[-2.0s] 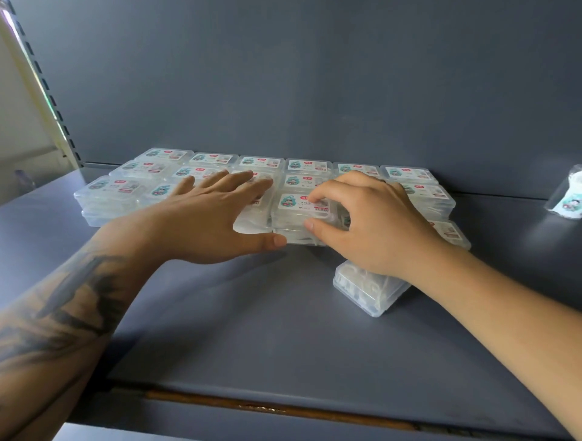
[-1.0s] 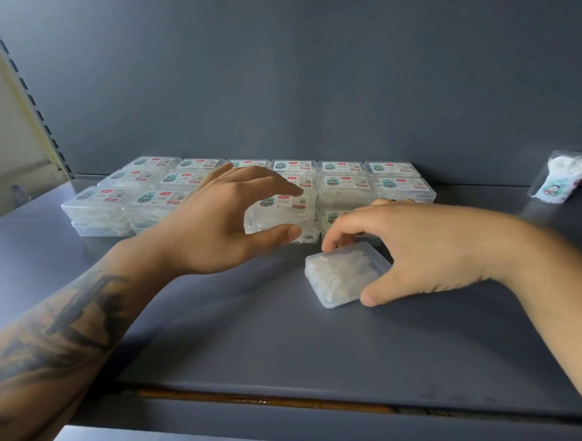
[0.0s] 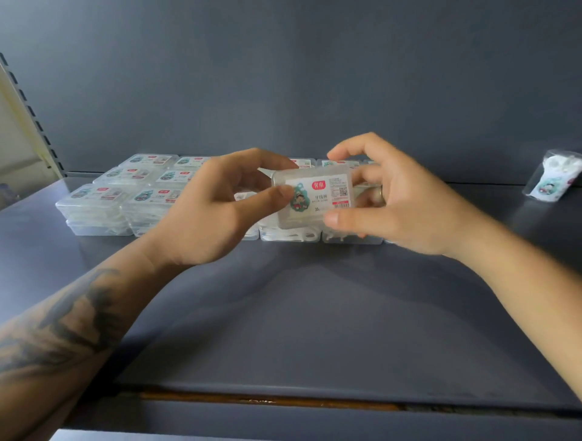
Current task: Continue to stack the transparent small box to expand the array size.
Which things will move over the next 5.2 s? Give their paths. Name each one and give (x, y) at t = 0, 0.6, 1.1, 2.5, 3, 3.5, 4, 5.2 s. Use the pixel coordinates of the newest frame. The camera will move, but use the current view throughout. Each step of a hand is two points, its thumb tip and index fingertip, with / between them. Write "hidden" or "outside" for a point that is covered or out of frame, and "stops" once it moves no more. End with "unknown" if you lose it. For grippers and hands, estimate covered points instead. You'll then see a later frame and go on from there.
clear plastic floss pick box: (314, 196) (346, 200) (353, 210) hidden hidden hidden hidden hidden
left hand: (289, 189)/(293, 175) (292, 181)/(299, 173) (308, 247)/(301, 188) unknown
right hand: (327, 224)/(331, 165) (346, 211)/(341, 193) (353, 220)/(346, 201) unknown

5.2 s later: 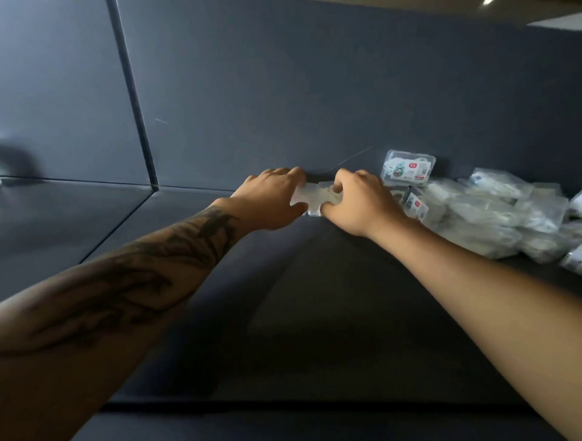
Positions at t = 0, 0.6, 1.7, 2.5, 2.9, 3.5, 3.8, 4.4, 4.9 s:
clear plastic floss pick box: (301, 194) (281, 253) hidden hidden outside outside outside outside outside
clear plastic floss pick box: (330, 194) (347, 249) hidden outside outside outside outside stops
left hand: (305, 205)/(302, 184) (290, 269)/(280, 223) unknown
right hand: (325, 205)/(338, 195) (343, 273)/(344, 230) unknown

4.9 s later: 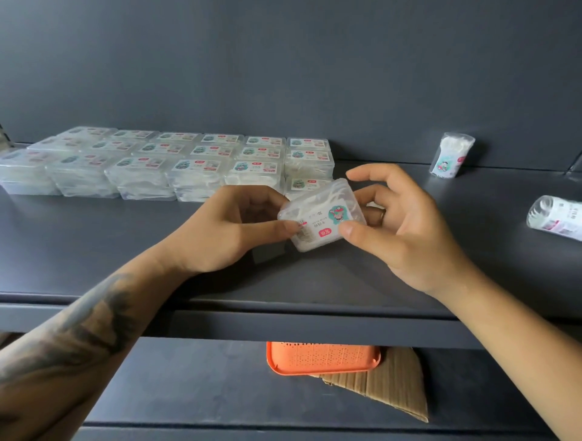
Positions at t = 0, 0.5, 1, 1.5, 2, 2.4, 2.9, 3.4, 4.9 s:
clear plastic floss pick box: (321, 216) (333, 213) (327, 229) (324, 229) (312, 184) (311, 179) stops
clear plastic floss pick box: (410, 209) (410, 209) (410, 209) (410, 209) (404, 211) (400, 212) (396, 214) (324, 231) (67, 239)
left hand: (295, 229)/(291, 218) (296, 232)/(296, 210) (305, 257)/(308, 195) (303, 255)/(288, 199) (286, 249)/(268, 219) (287, 248)/(267, 219) (296, 251)/(279, 229) (295, 246)/(302, 217) (14, 288)/(44, 236)
right hand: (343, 232)/(348, 181) (338, 216)/(331, 190) (328, 226)/(334, 204) (325, 246)/(323, 211) (312, 188)/(315, 169) (311, 184)/(310, 161) (391, 230)/(392, 206) (329, 219)/(327, 225) (107, 243)/(120, 214)

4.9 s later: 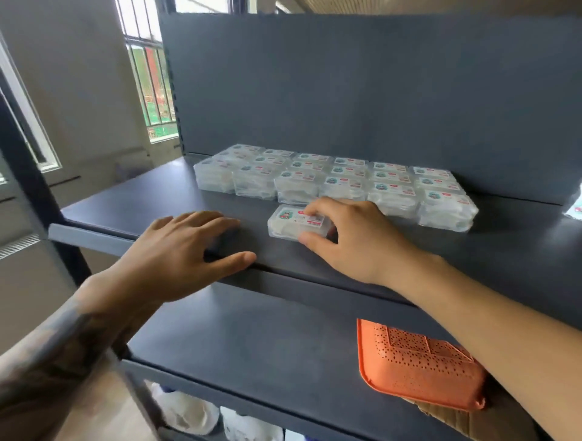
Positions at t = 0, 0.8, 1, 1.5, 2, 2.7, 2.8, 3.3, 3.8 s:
clear plastic floss pick box: (298, 223) (192, 189) (194, 190) (201, 193) stops
left hand: (252, 252)/(243, 221) (175, 208)/(183, 178) (177, 208)/(184, 178) (182, 216)/(190, 181) outside unknown
right hand: (300, 232)/(303, 212) (196, 197)/(206, 185) (199, 197)/(209, 186) (228, 216)/(248, 203) outside unknown

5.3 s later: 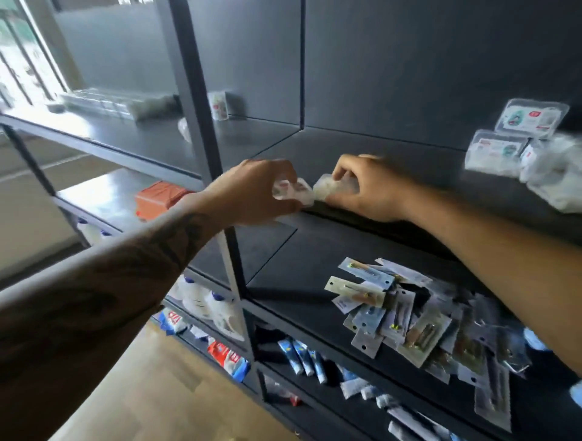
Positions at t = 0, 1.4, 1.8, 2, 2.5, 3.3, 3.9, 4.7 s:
clear plastic floss pick box: (293, 191) outside outside outside (14, 119) (47, 114) (44, 109) (57, 107)
clear plastic floss pick box: (335, 188) outside outside outside (39, 113) (48, 106) stops
left hand: (305, 205)/(298, 184) outside outside outside (8, 122)/(14, 112) (33, 117)/(43, 105) (34, 112)/(41, 99) (24, 111)/(41, 114)
right hand: (324, 199)/(336, 182) outside outside outside (36, 120)/(46, 112) (24, 112)/(36, 99) (36, 113)/(39, 103) (44, 109)/(57, 104)

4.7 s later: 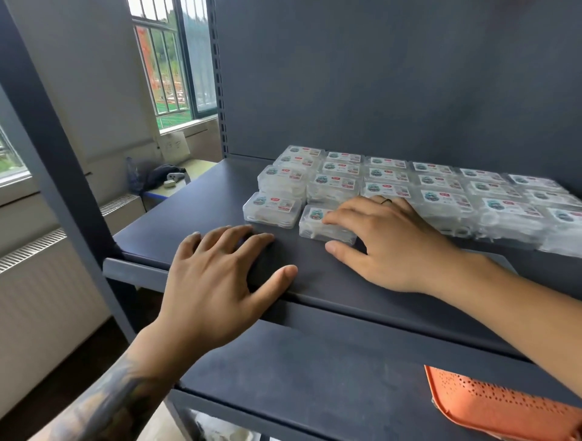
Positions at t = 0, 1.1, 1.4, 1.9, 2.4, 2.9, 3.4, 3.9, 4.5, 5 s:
clear plastic floss pick box: (491, 262) (474, 279) (460, 264) (451, 262) (443, 260) (411, 258) (376, 229) (425, 251) hidden hidden
left hand: (288, 262)/(269, 243) (454, 303)/(456, 244) (425, 272)/(434, 251) (417, 259)/(419, 246) (397, 314)/(381, 261) (358, 318)/(337, 277) (354, 317)/(332, 277) (421, 377)/(363, 296) unknown
right hand: (327, 242)/(319, 216) (472, 303)/(464, 264) (485, 252)/(464, 256) (444, 294)/(452, 247) (439, 283)/(431, 245) (415, 282)/(408, 249) (384, 253)/(380, 230) (565, 387)/(542, 313) unknown

